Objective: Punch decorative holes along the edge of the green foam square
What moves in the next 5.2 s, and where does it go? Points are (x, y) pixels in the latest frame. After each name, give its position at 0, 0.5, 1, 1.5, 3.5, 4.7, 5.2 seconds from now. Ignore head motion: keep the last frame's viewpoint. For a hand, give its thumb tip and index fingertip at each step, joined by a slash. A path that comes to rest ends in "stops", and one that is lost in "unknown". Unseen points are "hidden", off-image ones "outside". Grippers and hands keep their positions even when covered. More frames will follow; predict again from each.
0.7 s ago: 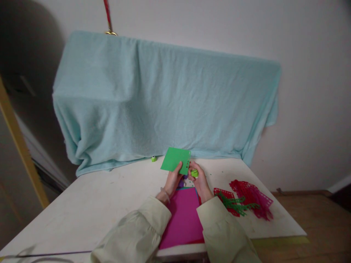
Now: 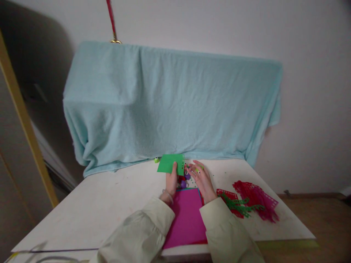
lime green craft punch: (198, 170) (200, 172) (195, 173) (194, 170) (193, 172) (189, 174) (189, 175)
left hand: (177, 163)/(177, 162) (181, 164)/(180, 165) (186, 166)/(185, 175) (187, 168)/(187, 173) (187, 168)/(186, 177) unknown
right hand: (197, 166)/(196, 162) (207, 163)/(196, 172) (199, 163)/(190, 173) (197, 164)/(193, 172) (194, 165)/(194, 178) (189, 168)/(190, 175) (184, 175)/(185, 176)

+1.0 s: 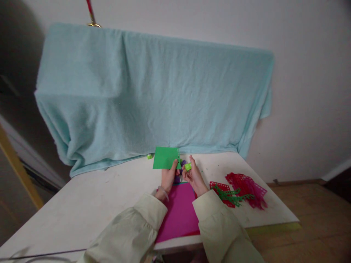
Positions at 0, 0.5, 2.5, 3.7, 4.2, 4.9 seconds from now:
lime green craft punch: (188, 167) (187, 164) (186, 166) (181, 169) stops
right hand: (192, 157)/(183, 168) (190, 158)/(186, 167) (186, 159)/(187, 172) (181, 163)/(182, 169) (176, 169)/(177, 171) (177, 169)/(179, 173)

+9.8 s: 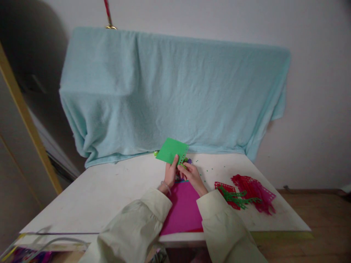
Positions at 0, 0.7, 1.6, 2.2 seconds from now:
lime green craft punch: (183, 167) (190, 164) stops
left hand: (178, 156)/(180, 158) (186, 161)/(184, 167) (184, 160)/(184, 166) (187, 160)/(190, 170)
right hand: (181, 167)/(182, 173) (193, 159)/(189, 169) (191, 160)/(188, 167) (194, 159)/(192, 168)

